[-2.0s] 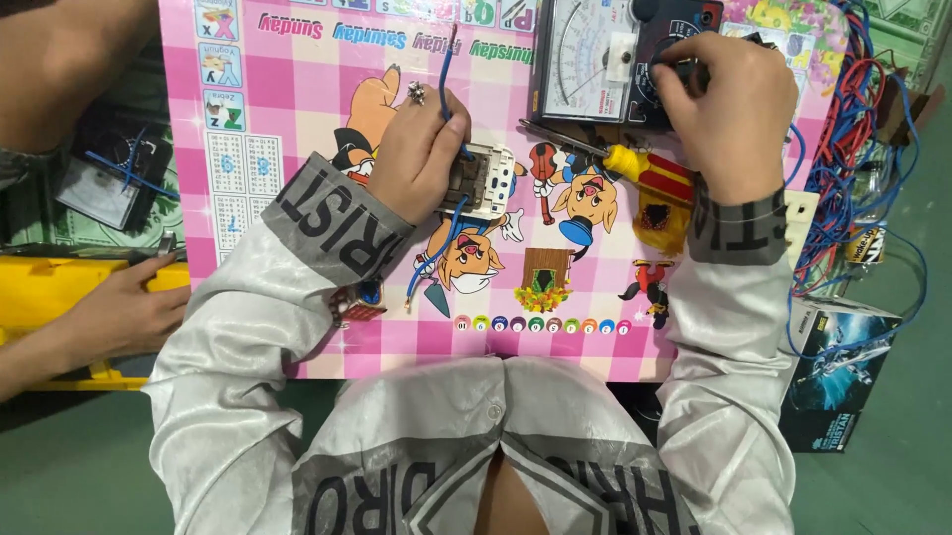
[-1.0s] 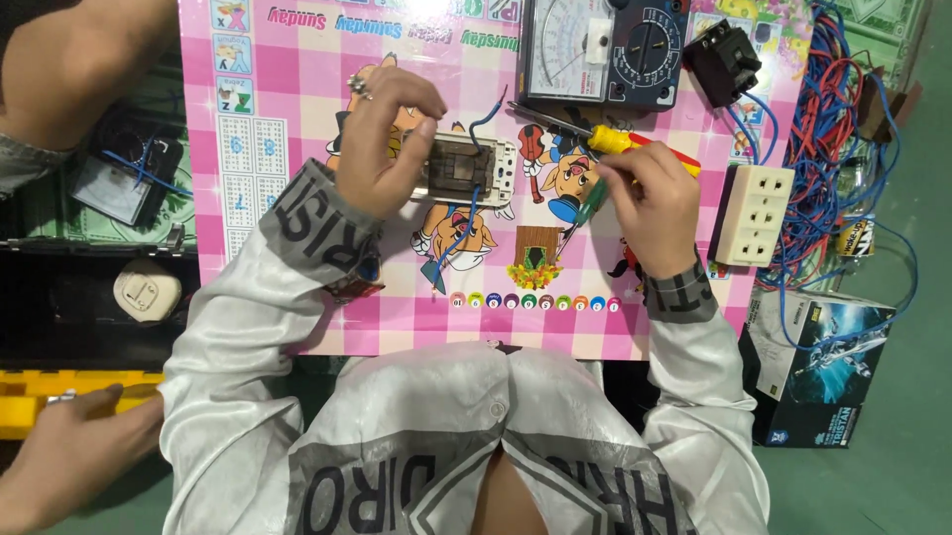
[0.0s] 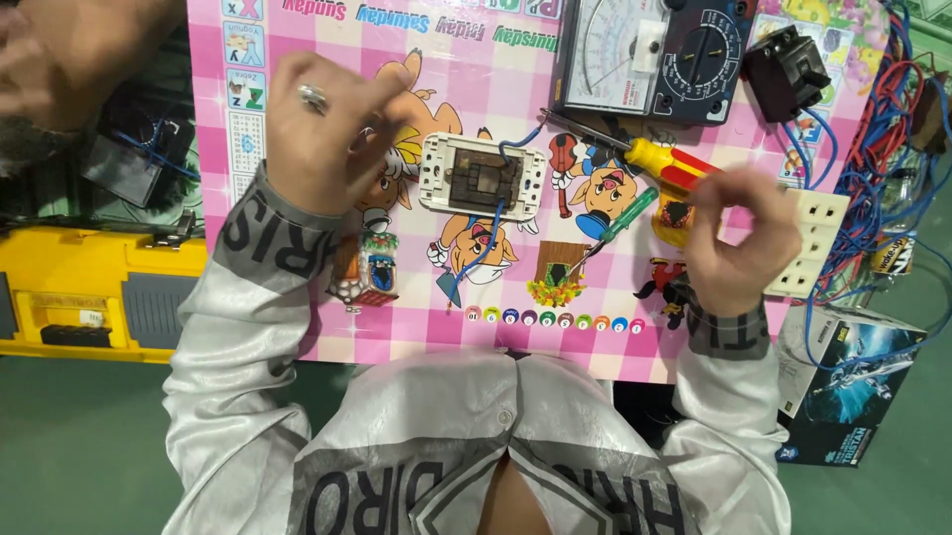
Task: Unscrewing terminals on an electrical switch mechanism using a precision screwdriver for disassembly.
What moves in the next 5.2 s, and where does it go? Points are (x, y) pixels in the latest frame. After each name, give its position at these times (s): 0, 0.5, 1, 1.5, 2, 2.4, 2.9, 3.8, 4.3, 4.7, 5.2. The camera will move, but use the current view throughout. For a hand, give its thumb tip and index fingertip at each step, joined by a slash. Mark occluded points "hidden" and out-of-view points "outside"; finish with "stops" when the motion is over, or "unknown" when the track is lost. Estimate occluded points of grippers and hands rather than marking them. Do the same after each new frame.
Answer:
white switch mechanism with blue lead: (480, 177) (493, 179) (489, 183) (495, 198) (492, 194) (474, 188) (474, 188) (491, 207) stops
small green-handled screwdriver: (616, 227) (616, 227) (616, 227) (617, 225) (613, 225) (612, 226) (594, 220) (584, 233) (579, 225) (574, 208) (574, 212)
short blue wire: (480, 253) (480, 253) (480, 253) (427, 221) (425, 231) (380, 142) (390, 84) (409, 73) stops
left hand: (399, 96)/(405, 69) (481, 219)/(518, 167) (478, 215)/(504, 158) (494, 215)/(505, 178) (500, 222)/(483, 205) (444, 135)/(420, 130) (426, 111)/(358, 22) (475, 169)/(485, 172) (483, 178)/(490, 179) (480, 174)/(487, 176) (477, 172)/(487, 175)
right hand: (714, 191)/(720, 175) (731, 197)/(733, 188) (688, 210)/(689, 203) (647, 208)/(649, 199) (634, 214)/(630, 201) (650, 207)/(636, 196) (629, 224)/(631, 211) (598, 239)/(597, 221) (597, 230)/(592, 213) (597, 208)/(587, 194) (598, 208)/(584, 195)

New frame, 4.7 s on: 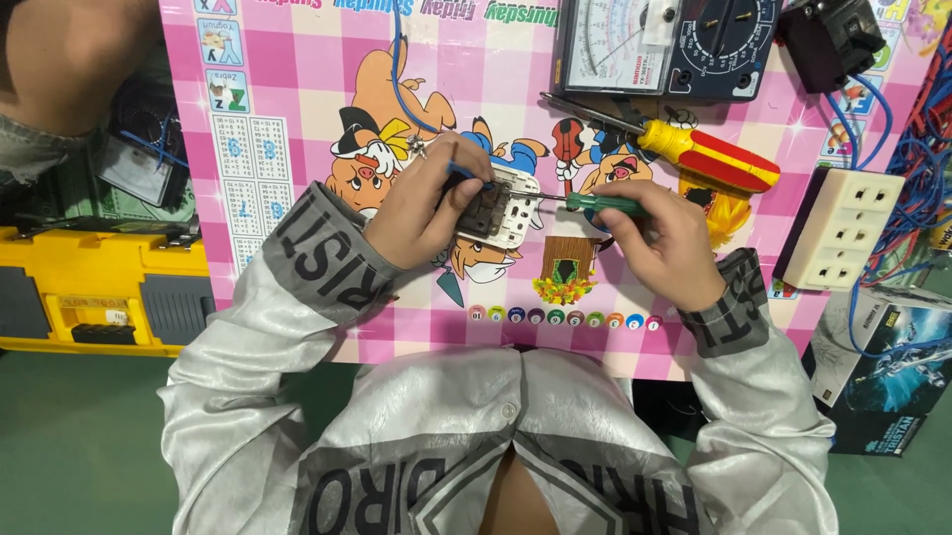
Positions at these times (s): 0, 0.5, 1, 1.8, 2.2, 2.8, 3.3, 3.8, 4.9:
small green-handled screwdriver: (583, 202) (583, 206) (582, 206) (586, 203) (587, 202) (589, 206) (585, 207) (604, 213) (575, 225)
right hand: (605, 206)/(594, 190) (606, 207)/(591, 192) (604, 209)/(590, 192) (611, 214)/(607, 195) (611, 215)/(606, 192) (602, 212)/(601, 209) (601, 209)/(601, 205) (647, 203)/(623, 221) (595, 226)/(588, 230)

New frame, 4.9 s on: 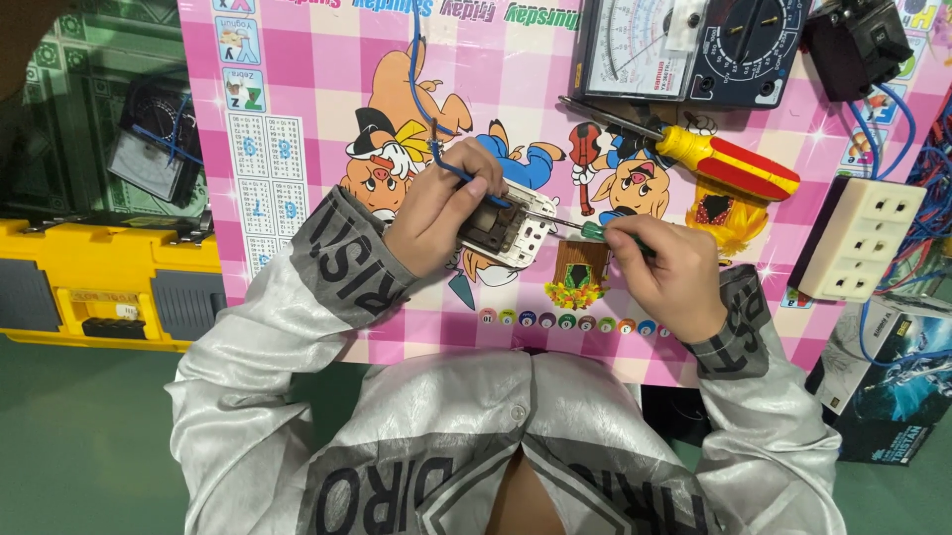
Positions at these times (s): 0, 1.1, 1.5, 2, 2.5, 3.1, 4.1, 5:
white switch mechanism with blue lead: (507, 226) (510, 225) (509, 219) (510, 216) (510, 214) (507, 224) (565, 287) (558, 270)
small green-handled screwdriver: (592, 230) (585, 222) (583, 224) (583, 215) (580, 215) (586, 214) (710, 275) (650, 286)
left hand: (477, 177)/(490, 191) (488, 183)/(498, 196) (485, 182)/(495, 195) (483, 177)/(493, 193) (479, 176)/(490, 189) (484, 179)/(493, 195) (558, 240)/(562, 252) (544, 220)/(549, 239)
right hand: (612, 232)/(605, 235) (598, 227)/(593, 221) (585, 237)/(594, 217) (597, 221)/(592, 212) (591, 224)/(591, 205) (595, 212)/(597, 215) (786, 279)/(741, 265) (691, 316)/(675, 296)

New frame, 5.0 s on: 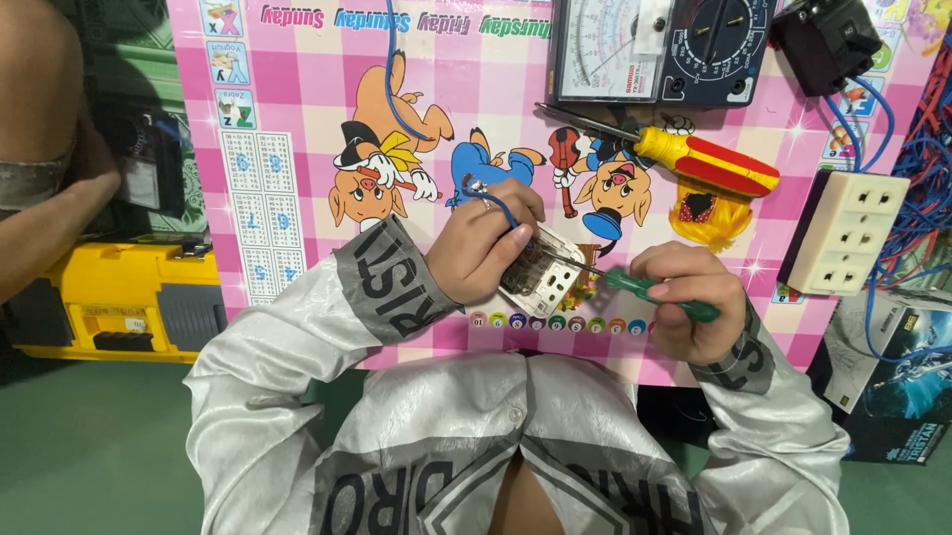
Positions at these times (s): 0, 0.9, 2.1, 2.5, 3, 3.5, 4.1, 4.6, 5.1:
white switch mechanism with blue lead: (538, 270) (540, 254) (532, 249) (533, 248) (532, 250) (531, 249) stops
small green-handled screwdriver: (631, 284) (620, 253) (604, 252) (610, 247) (606, 242) (606, 245) (606, 241) (602, 244) (597, 245)
left hand: (522, 221)/(530, 241) (523, 215)/(522, 217) (510, 208)/(509, 224) (516, 208)/(509, 225) (514, 208)/(507, 227) (520, 211)/(513, 221) stops
right hand: (670, 312)/(656, 292) (640, 269)/(619, 243) (609, 261)/(608, 241) (626, 247)/(610, 238) (604, 261)/(612, 226) (604, 255)/(612, 245) (600, 250)/(614, 232) (606, 253)/(615, 238) (598, 250)/(602, 239)

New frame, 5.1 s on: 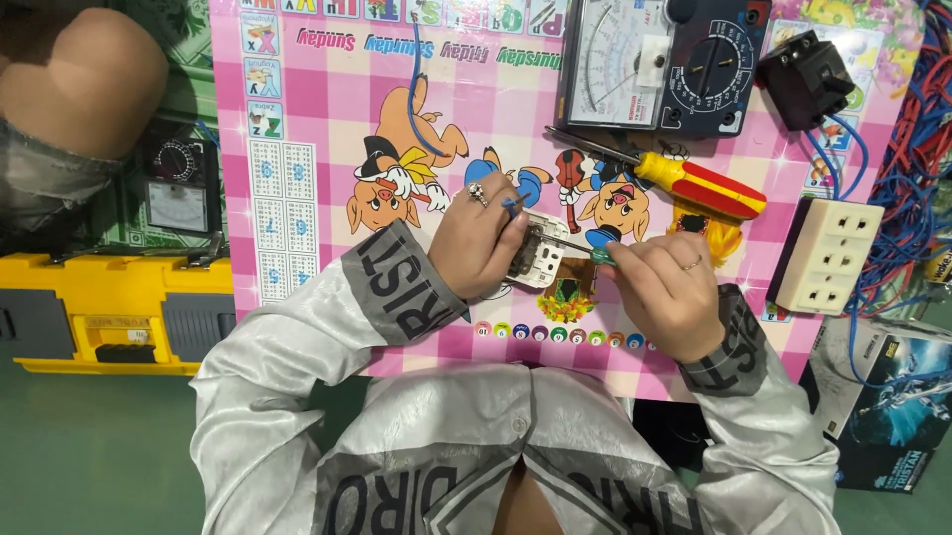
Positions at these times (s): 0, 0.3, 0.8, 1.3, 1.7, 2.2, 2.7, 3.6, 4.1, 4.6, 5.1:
left hand: (524, 217)/(518, 226) (526, 217)/(518, 225) (532, 223)/(522, 232) (530, 218)/(519, 230) (534, 220)/(522, 232) (534, 224)/(520, 234) (533, 222)/(522, 231) (531, 221)/(523, 223) (534, 234)/(527, 232) (537, 261)/(532, 240) (528, 227)/(525, 226)
right hand: (601, 260)/(605, 249) (606, 257)/(607, 247) (615, 255)/(607, 259) (602, 265)/(600, 264) (611, 270)/(614, 250) (583, 280)/(600, 254) (606, 259)/(605, 248) (609, 252)/(604, 245) (610, 256)/(592, 261) (611, 250)/(604, 286) (606, 261)/(609, 245)

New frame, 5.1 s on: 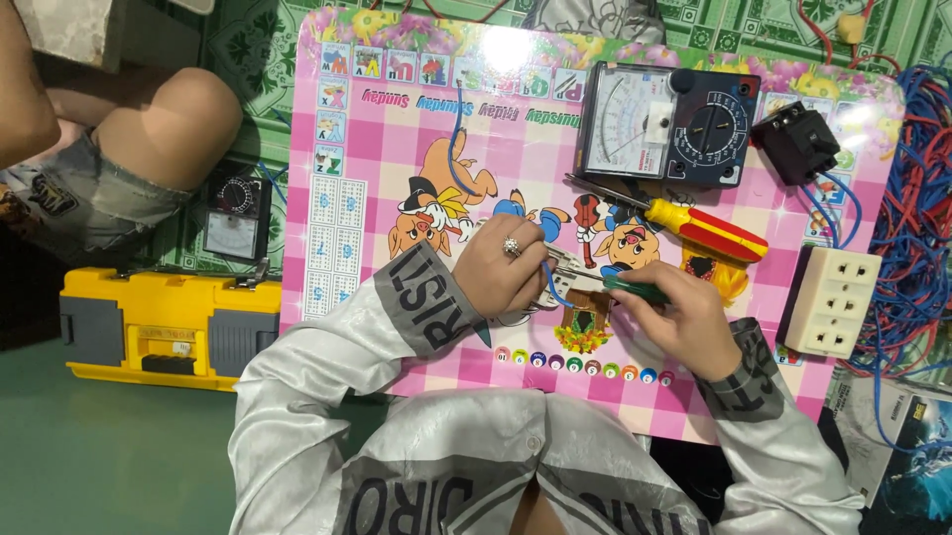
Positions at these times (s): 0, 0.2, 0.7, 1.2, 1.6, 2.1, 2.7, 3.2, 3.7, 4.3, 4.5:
white switch mechanism with blue lead: (550, 281) (552, 281) (532, 297) (547, 336) (561, 320) (559, 321) (559, 315) (559, 311) (556, 309) (558, 307) (552, 302)
small green-handled screwdriver: (617, 284) (619, 284) (681, 282) (681, 372) (625, 363) (624, 363) (626, 336) (630, 330) (631, 318) (622, 314) (658, 313)
left hand: (544, 258)/(542, 258) (545, 256)/(540, 260) (526, 248)/(540, 268) (555, 293)/(554, 307) (552, 290)/(555, 297) (547, 287)/(553, 294) (544, 278)/(550, 286) (547, 278)/(551, 283) (544, 278)/(558, 270) (548, 274)/(555, 269) (535, 266)/(548, 269)
right hand: (615, 295)/(618, 280) (616, 296)/(618, 280) (684, 303)/(707, 278) (713, 393)/(701, 374) (635, 391)/(633, 376) (639, 397)/(635, 380) (634, 359)/(622, 351) (625, 344)/(634, 336) (628, 338)/(635, 320) (627, 328)/(628, 314) (643, 323)/(655, 304)

